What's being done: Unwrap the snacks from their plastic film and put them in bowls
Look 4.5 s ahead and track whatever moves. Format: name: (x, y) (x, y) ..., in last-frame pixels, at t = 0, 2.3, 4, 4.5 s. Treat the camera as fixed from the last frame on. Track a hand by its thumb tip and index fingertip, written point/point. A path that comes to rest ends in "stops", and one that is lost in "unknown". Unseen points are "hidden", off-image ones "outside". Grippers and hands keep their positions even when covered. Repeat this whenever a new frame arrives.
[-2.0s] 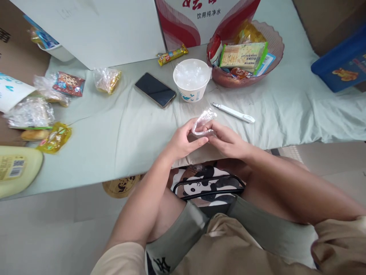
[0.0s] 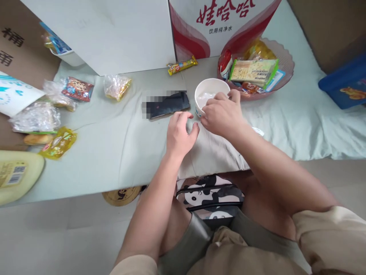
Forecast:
white paper bowl with blue print: (16, 94) (16, 94) (16, 94) outside
left hand: (193, 124)/(194, 121) (210, 126)/(211, 125) (175, 140)/(170, 145) unknown

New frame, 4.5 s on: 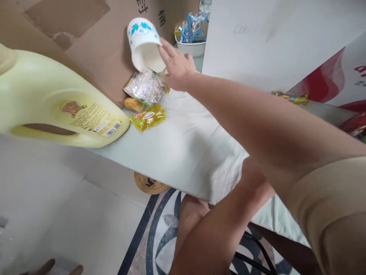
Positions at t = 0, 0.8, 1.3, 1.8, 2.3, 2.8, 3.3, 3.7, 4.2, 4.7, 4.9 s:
white paper bowl with blue print: (146, 46) (342, 114) (328, 122) (334, 118) stops
yellow snack packet: (223, 87) (223, 87) (223, 87) (215, 92) (341, 143) (313, 164) (300, 156) (304, 167) (298, 162) (305, 176) (307, 179)
clear plastic film sheet: (222, 85) (222, 85) (222, 85) (217, 90) (354, 147) (334, 170) (319, 162) (326, 173) (321, 168) (325, 180) (322, 176)
white utility knife: (364, 202) (364, 202) (364, 202) (364, 202) (364, 202) (364, 202) (365, 184) (351, 191) (352, 179) outside outside
right hand: (169, 73)/(158, 44) (347, 132)/(348, 117) (358, 140)/(349, 116) (224, 101)/(210, 88) (319, 155)/outside (335, 186)/(339, 171) (352, 185)/(337, 176) (334, 186)/(323, 180) (340, 179)/(340, 174) (318, 187)/(315, 166) (329, 189)/(321, 165)

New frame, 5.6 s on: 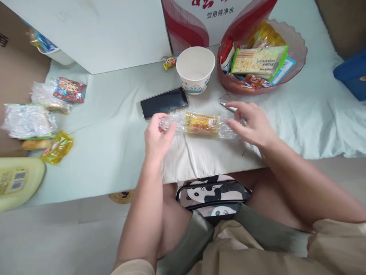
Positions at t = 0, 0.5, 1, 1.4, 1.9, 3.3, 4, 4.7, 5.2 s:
yellow snack packet: (202, 125) (198, 126) (199, 133) (202, 133) (215, 133) (268, 65) stops
clear plastic film sheet: (199, 125) (198, 127) (197, 148) (198, 155) (196, 148) (193, 138) (198, 140) (196, 148) (202, 142)
left hand: (170, 125)/(170, 119) (166, 123)/(167, 122) (171, 149)/(172, 159) (186, 140)/(183, 138) (179, 129)/(177, 131) (153, 121)/(152, 119) (182, 149)/(182, 132) (162, 148)/(162, 148) (159, 125)/(157, 126)
right hand: (229, 119)/(224, 111) (233, 125)/(228, 127) (224, 141)/(217, 140) (218, 137)/(210, 119) (219, 140)/(206, 125) (220, 146)/(206, 127) (222, 134)/(214, 125) (231, 136)/(232, 138) (245, 118)/(242, 112)

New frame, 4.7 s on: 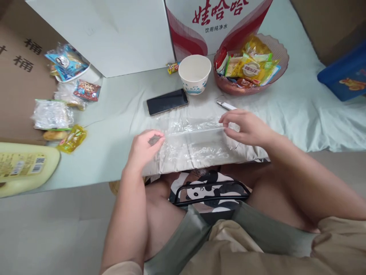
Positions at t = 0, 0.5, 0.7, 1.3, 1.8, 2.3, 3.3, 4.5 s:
clear plastic film sheet: (193, 140) (199, 135) (198, 133) (203, 159) (198, 128) (199, 126) (202, 127) (198, 131)
left hand: (163, 140)/(163, 140) (162, 120)/(160, 121) (166, 118)/(166, 118) (188, 125)/(185, 131) (187, 125)/(192, 124) (179, 127)/(180, 130) (190, 126)/(187, 120) (180, 124)/(181, 128)
right hand: (223, 129)/(225, 131) (236, 114)/(234, 109) (224, 126)/(221, 121) (208, 150)/(204, 141) (203, 124)/(210, 127) (216, 126)/(215, 129) (212, 120)/(213, 119) (215, 121)/(216, 124)

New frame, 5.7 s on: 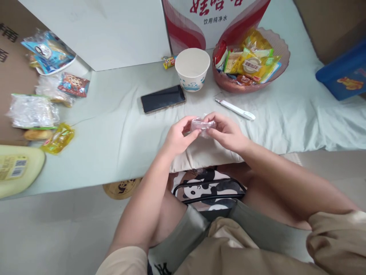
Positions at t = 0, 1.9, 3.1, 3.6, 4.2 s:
white utility knife: (236, 109) (236, 109) (236, 109) (229, 109) (196, 119)
red and blue snack packet: (74, 85) (32, 93) (190, 108) (187, 104) (183, 108)
clear plastic film sheet: (73, 83) (29, 93) (193, 107) (191, 104) (186, 107)
left hand: (205, 131)/(200, 120) (176, 131)/(180, 128) (195, 110)/(200, 114) (190, 115)/(179, 101) (192, 118)/(177, 102)
right hand: (203, 130)/(206, 125) (96, 106)/(82, 97) (201, 139)/(192, 130) (230, 118)/(229, 111) (203, 124)/(203, 134)

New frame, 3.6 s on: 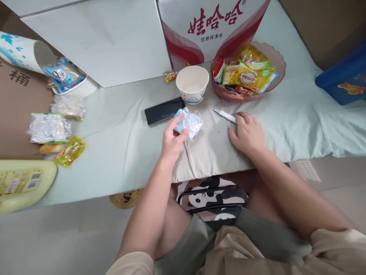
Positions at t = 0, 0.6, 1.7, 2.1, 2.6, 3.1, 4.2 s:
white utility knife: (230, 118) (197, 130) (228, 124) stops
red and blue snack packet: (188, 124) (183, 127) (194, 142) (198, 136) (200, 146) (197, 144) (200, 144)
clear plastic film sheet: (191, 124) (186, 126) (189, 137) (196, 140) (200, 156) (190, 165) (187, 173)
left hand: (192, 126)/(181, 113) (194, 129)/(179, 114) (170, 128)/(166, 123) (177, 137)/(177, 133) (185, 164)/(187, 165) (180, 146)/(178, 138) (197, 147)/(190, 135)
right hand: (231, 127)/(231, 119) (205, 135)/(205, 144) (226, 129)/(219, 131) (219, 139)/(216, 134) (213, 153)/(206, 147) (205, 148)/(201, 142) (203, 150)/(198, 137)

